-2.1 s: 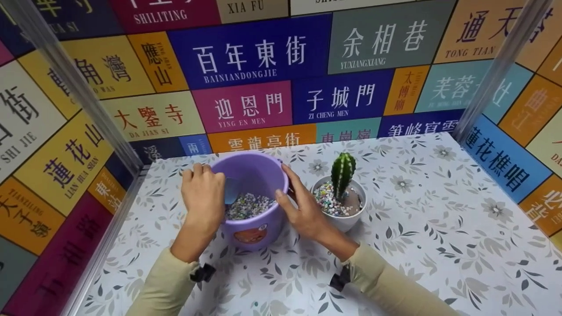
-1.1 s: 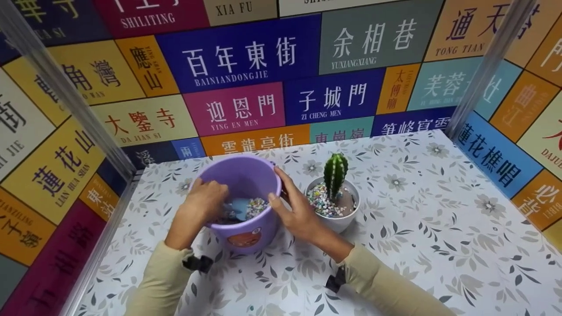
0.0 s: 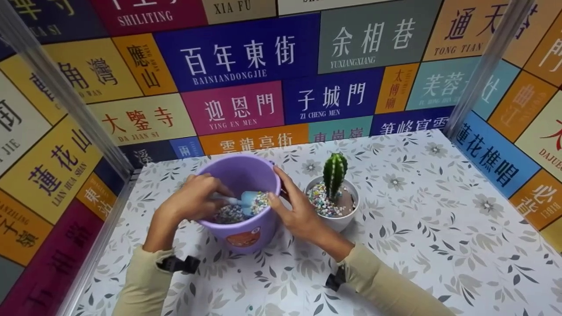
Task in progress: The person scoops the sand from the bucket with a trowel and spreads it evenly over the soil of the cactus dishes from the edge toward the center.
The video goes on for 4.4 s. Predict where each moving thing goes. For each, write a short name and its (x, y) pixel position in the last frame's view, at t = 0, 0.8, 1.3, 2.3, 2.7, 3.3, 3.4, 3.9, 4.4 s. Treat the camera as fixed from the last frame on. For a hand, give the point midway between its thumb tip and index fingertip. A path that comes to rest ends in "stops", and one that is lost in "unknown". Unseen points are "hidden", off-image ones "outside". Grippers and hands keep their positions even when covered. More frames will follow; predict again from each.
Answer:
light blue plastic trowel: (247, 203) (241, 196) (238, 193) (237, 188) (240, 187) (254, 188) (257, 187) (272, 187) (286, 190)
left hand: (238, 198) (230, 194) (225, 193) (223, 190) (227, 189) (241, 190) (244, 190) (259, 189) (274, 192)
right hand: (278, 177) (278, 177) (278, 177) (286, 196) (302, 203) (338, 197) (346, 194) (359, 182) (350, 187)

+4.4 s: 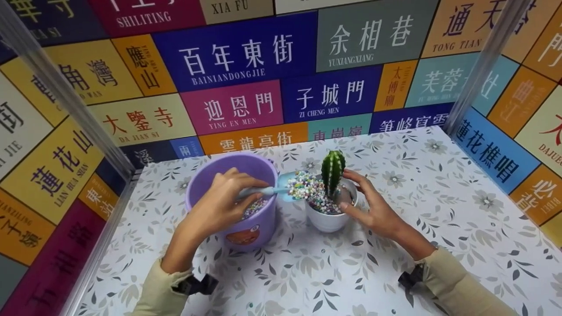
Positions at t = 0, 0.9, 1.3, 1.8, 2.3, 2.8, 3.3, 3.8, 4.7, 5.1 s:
light blue plastic trowel: (284, 188) (296, 194) (297, 196) (296, 196) (296, 197) (296, 198) (292, 194) (291, 193) (293, 196) (295, 198)
left hand: (273, 190) (285, 193) (288, 194) (289, 196) (289, 197) (288, 198) (285, 193) (279, 193) (284, 197) (285, 200)
right hand: (349, 184) (344, 192) stops

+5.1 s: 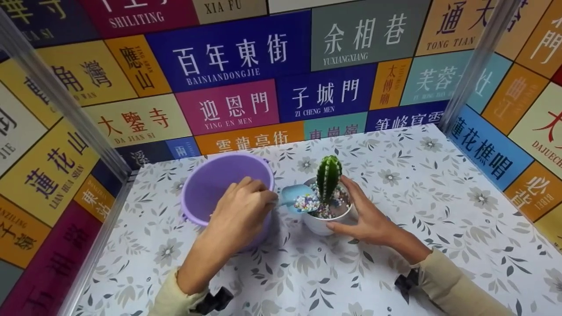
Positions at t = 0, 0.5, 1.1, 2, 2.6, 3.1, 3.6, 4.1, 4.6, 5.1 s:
light blue plastic trowel: (290, 197) (295, 200) (296, 203) (308, 208) (299, 207) (289, 198) (286, 194) (282, 180) (247, 173) (230, 181)
left hand: (280, 199) (281, 202) (282, 205) (299, 205) (286, 202) (273, 194) (270, 194) (266, 179) (231, 177) (216, 181)
right hand: (340, 195) (339, 195) (337, 195) (334, 198) (335, 198) (335, 198) (335, 198) (336, 197) (344, 176) (285, 203)

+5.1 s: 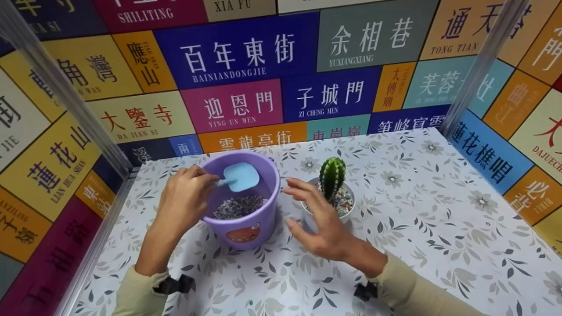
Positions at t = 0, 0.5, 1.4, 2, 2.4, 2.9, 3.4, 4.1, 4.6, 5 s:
light blue plastic trowel: (235, 178) (226, 195) (239, 203) (240, 200) (233, 203) (241, 209) (245, 203) (243, 190) (242, 188) (241, 186)
left hand: (222, 178) (219, 189) (233, 199) (233, 193) (225, 189) (238, 205) (237, 199) (233, 191) (229, 190) (227, 190)
right hand: (292, 201) (268, 194) (272, 201) (271, 201) (270, 203) (269, 204) (269, 204) (268, 202) (281, 192) (292, 206)

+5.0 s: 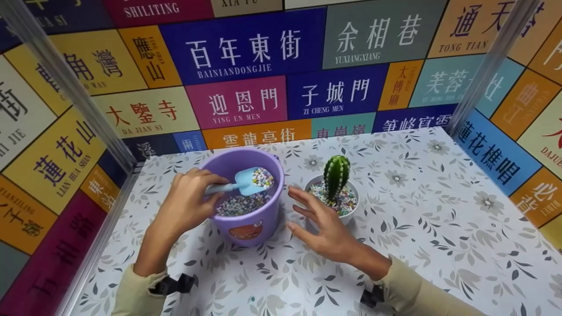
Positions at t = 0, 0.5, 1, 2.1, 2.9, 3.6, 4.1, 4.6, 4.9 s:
light blue plastic trowel: (245, 183) (247, 178) (260, 179) (299, 202) (303, 207) (304, 208) (307, 210) (316, 213) (320, 213)
left hand: (231, 186) (232, 183) (247, 184) (287, 200) (291, 204) (293, 206) (296, 208) (310, 210) (314, 208)
right hand: (296, 203) (321, 213) (355, 194) (350, 192) (347, 195) (344, 198) stops

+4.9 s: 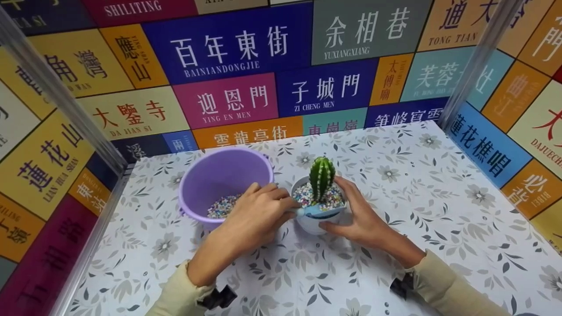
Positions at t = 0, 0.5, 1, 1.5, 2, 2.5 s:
light blue plastic trowel: (310, 212) (292, 207) (285, 197) (281, 189) (252, 177) (232, 177)
left hand: (303, 207) (280, 201) (268, 190) (267, 183) (235, 180) (218, 182)

